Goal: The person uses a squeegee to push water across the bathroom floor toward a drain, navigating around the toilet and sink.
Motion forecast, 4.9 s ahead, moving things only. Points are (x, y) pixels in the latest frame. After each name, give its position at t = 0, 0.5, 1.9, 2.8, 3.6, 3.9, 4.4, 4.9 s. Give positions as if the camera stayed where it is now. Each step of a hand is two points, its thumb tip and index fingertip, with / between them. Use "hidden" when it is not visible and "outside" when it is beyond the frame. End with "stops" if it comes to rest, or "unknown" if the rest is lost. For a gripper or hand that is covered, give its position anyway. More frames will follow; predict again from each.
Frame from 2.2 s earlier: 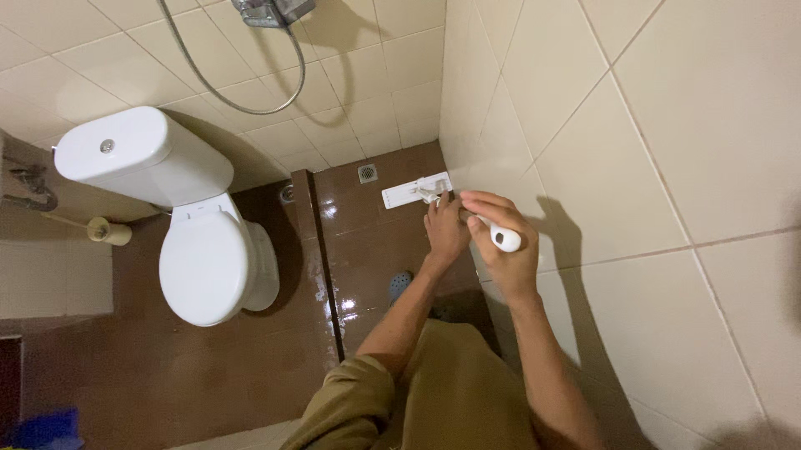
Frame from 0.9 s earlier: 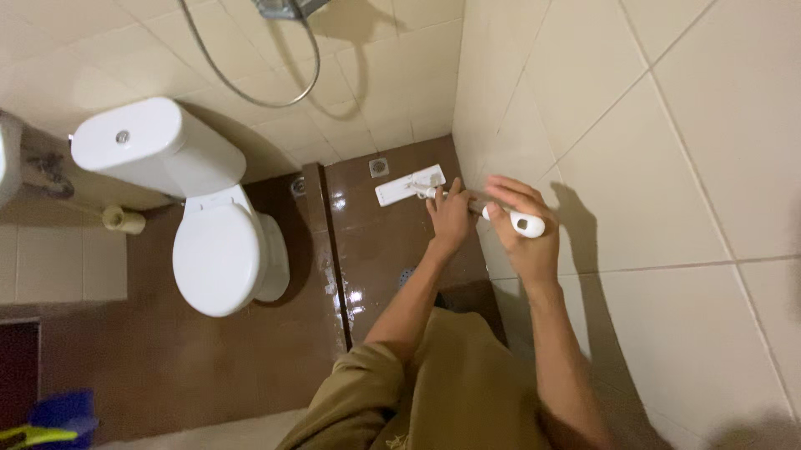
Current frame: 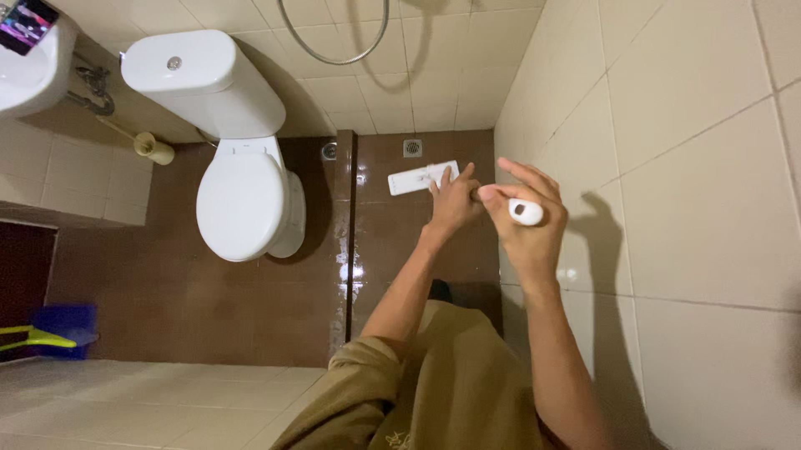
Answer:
white flat-head squeegee mop with metal pole: (433, 180) (428, 161) (409, 164) (414, 172) (399, 50) (383, 29) outside (351, 63)
left hand: (483, 200)/(479, 194) (461, 188)/(458, 178) (444, 182)/(435, 175) (463, 175)/(464, 156) (444, 70)/(438, 65) (429, 57)/(422, 41) (396, 28)/(385, 9) (377, 68)/(361, 51)
right hand: (482, 194)/(490, 190) (442, 211)/(454, 197) (421, 217)/(429, 195) (470, 147)/(477, 132) (431, 2)/outside outside outside outside

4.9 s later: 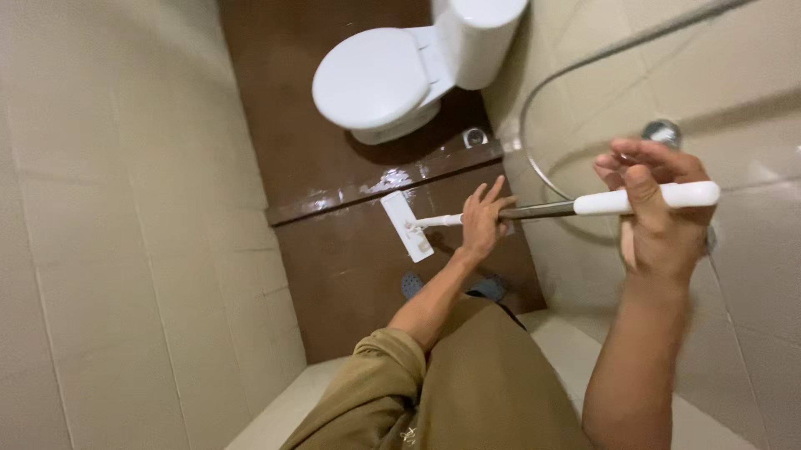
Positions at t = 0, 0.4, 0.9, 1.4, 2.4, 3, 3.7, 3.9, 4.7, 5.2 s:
white flat-head squeegee mop with metal pole: (454, 220) (359, 244) (291, 270) (327, 262) (377, 261) (307, 330) (387, 268) (418, 244) (342, 251) (308, 259)
left hand: (501, 220)/(513, 198) (405, 239)/(411, 214) (345, 264)/(346, 236) (376, 246)/(370, 219) (409, 231)/(402, 206) (342, 291)/(333, 272) (432, 230)/(411, 208) (454, 210)/(436, 184) (392, 234)/(374, 213) (359, 249)/(346, 230)
right hand: (632, 171)/(643, 157) (465, 195)/(465, 183) (347, 253)/(348, 227) (404, 225)/(395, 201) (459, 191)/(446, 172) (335, 274)/(320, 261) (451, 175)/(442, 153) (517, 142)/(511, 116) (420, 195)/(409, 176) (376, 225)/(366, 211)

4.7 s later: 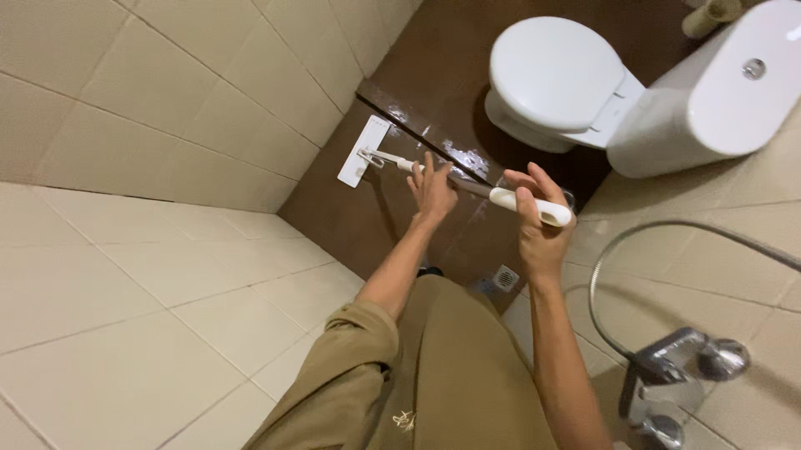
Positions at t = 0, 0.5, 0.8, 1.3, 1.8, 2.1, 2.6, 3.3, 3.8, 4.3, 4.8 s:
white flat-head squeegee mop with metal pole: (405, 164) (375, 141) (381, 146) (471, 201) (575, 266) (556, 252) (430, 163) (422, 163) (543, 238) (581, 265) (438, 180)
left hand: (444, 193)/(450, 164) (409, 176)/(415, 152) (414, 182)/(422, 162) (506, 222)/(519, 206) (591, 287)/(617, 280) (581, 272)/(606, 265) (454, 196)/(477, 167) (451, 196)/(457, 170) (565, 257)/(597, 231) (600, 281)/(653, 252) (469, 203)/(496, 166)
right hand: (521, 190)/(529, 167) (460, 174)/(464, 155) (473, 188)/(484, 162) (633, 246)/(675, 213) outside (789, 347)/outside (559, 207)/(589, 165) (551, 215)/(618, 170) (777, 320)/outside outside (589, 204)/(647, 159)

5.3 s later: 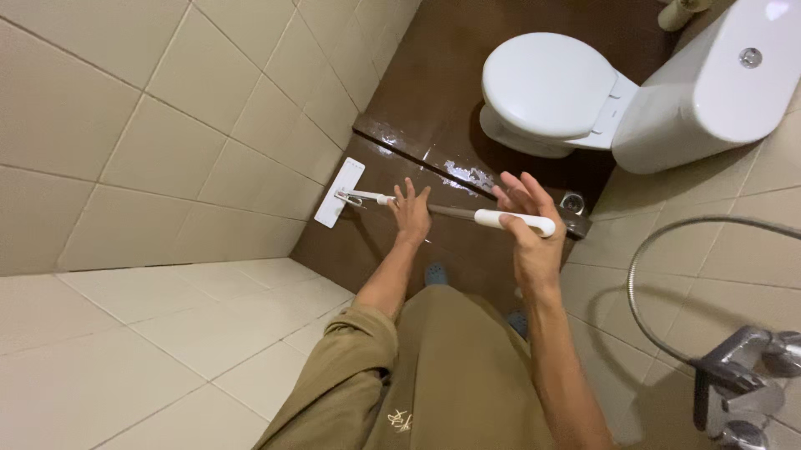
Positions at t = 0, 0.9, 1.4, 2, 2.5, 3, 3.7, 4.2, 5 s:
white flat-head squeegee mop with metal pole: (386, 200) (611, 280) (586, 271) (416, 211) (414, 216) (570, 261) (553, 242) (429, 188) (532, 233)
left hand: (417, 214)/(428, 186) (637, 290)/(662, 271) (598, 282)/(642, 258) (453, 224)/(466, 194) (444, 227)/(458, 203) (582, 265)/(609, 244) (562, 257)/(589, 238) (447, 212)/(458, 193) (546, 245)/(563, 220)
right hand: (506, 217)/(524, 173) outside outside (556, 218)/(574, 175) (553, 235)/(567, 194) outside (780, 292)/outside (554, 222)/(563, 184) (745, 290)/outside

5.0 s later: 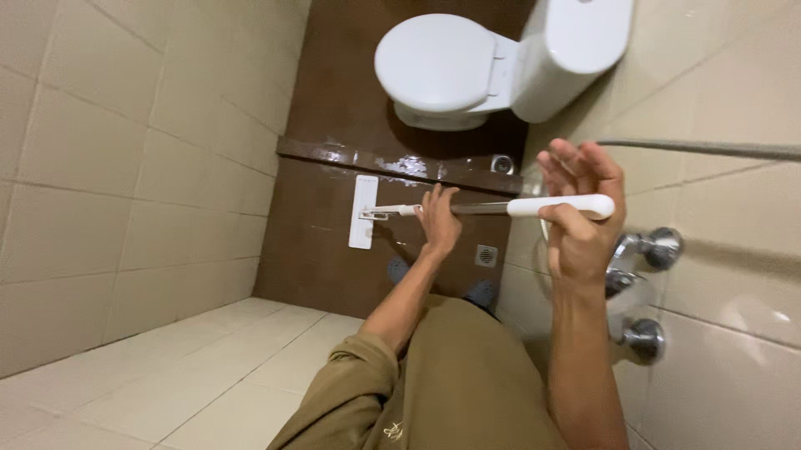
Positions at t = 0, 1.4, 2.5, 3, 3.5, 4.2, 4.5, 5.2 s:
white flat-head squeegee mop with metal pole: (408, 210) (368, 207) (415, 216) (535, 231) (471, 214) (312, 197) (290, 200) (316, 243)
left hand: (447, 215)/(454, 188) (405, 215)/(420, 188) (460, 212)/(459, 188) (570, 237)/(585, 207) (502, 223)/(527, 182) (362, 209)/(369, 177) (339, 212)/(343, 185) (356, 215)/(342, 209)
right hand: (545, 210)/(584, 149) (470, 205)/(480, 157) (560, 209)/(602, 150) (764, 238)/outside (638, 203)/(704, 144) (405, 196)/(409, 156) (364, 212)/(363, 178) (371, 244)/(349, 227)

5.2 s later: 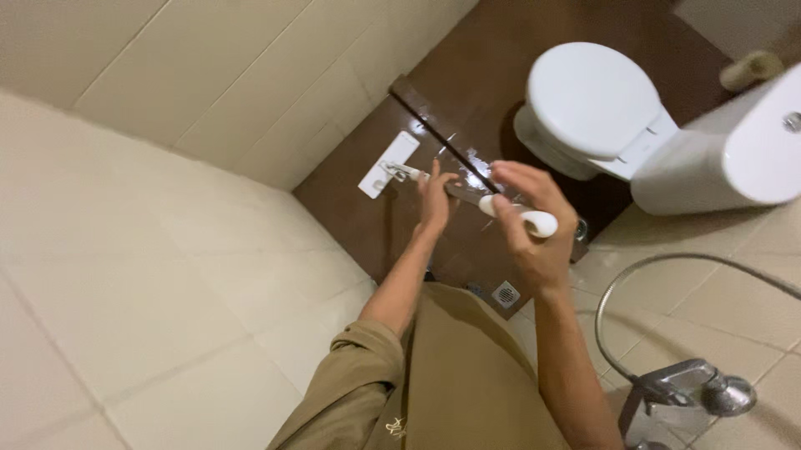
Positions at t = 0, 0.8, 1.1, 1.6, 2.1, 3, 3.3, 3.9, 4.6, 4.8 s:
white flat-head squeegee mop with metal pole: (417, 176) (401, 205) (381, 189) (364, 207) (360, 265) (339, 230) (344, 259) (337, 233) (335, 219) (345, 222)
left hand: (448, 178)/(439, 165) (438, 197)/(447, 188) (415, 198)/(415, 189) (410, 201)/(409, 204) (415, 219)/(415, 220) (387, 216)/(377, 213) (396, 225)/(389, 226) (384, 213)/(378, 209) (393, 215)/(373, 206) (407, 211)/(389, 205)
right hand: (502, 202)/(499, 175) (499, 213)/(503, 184) (452, 224)/(453, 205) (429, 235)/(424, 222) (404, 260)/(404, 234) (388, 284)/(380, 263) (385, 287)/(379, 250) (380, 266)/(376, 249) (386, 264)/(381, 248) (404, 259)/(401, 237)

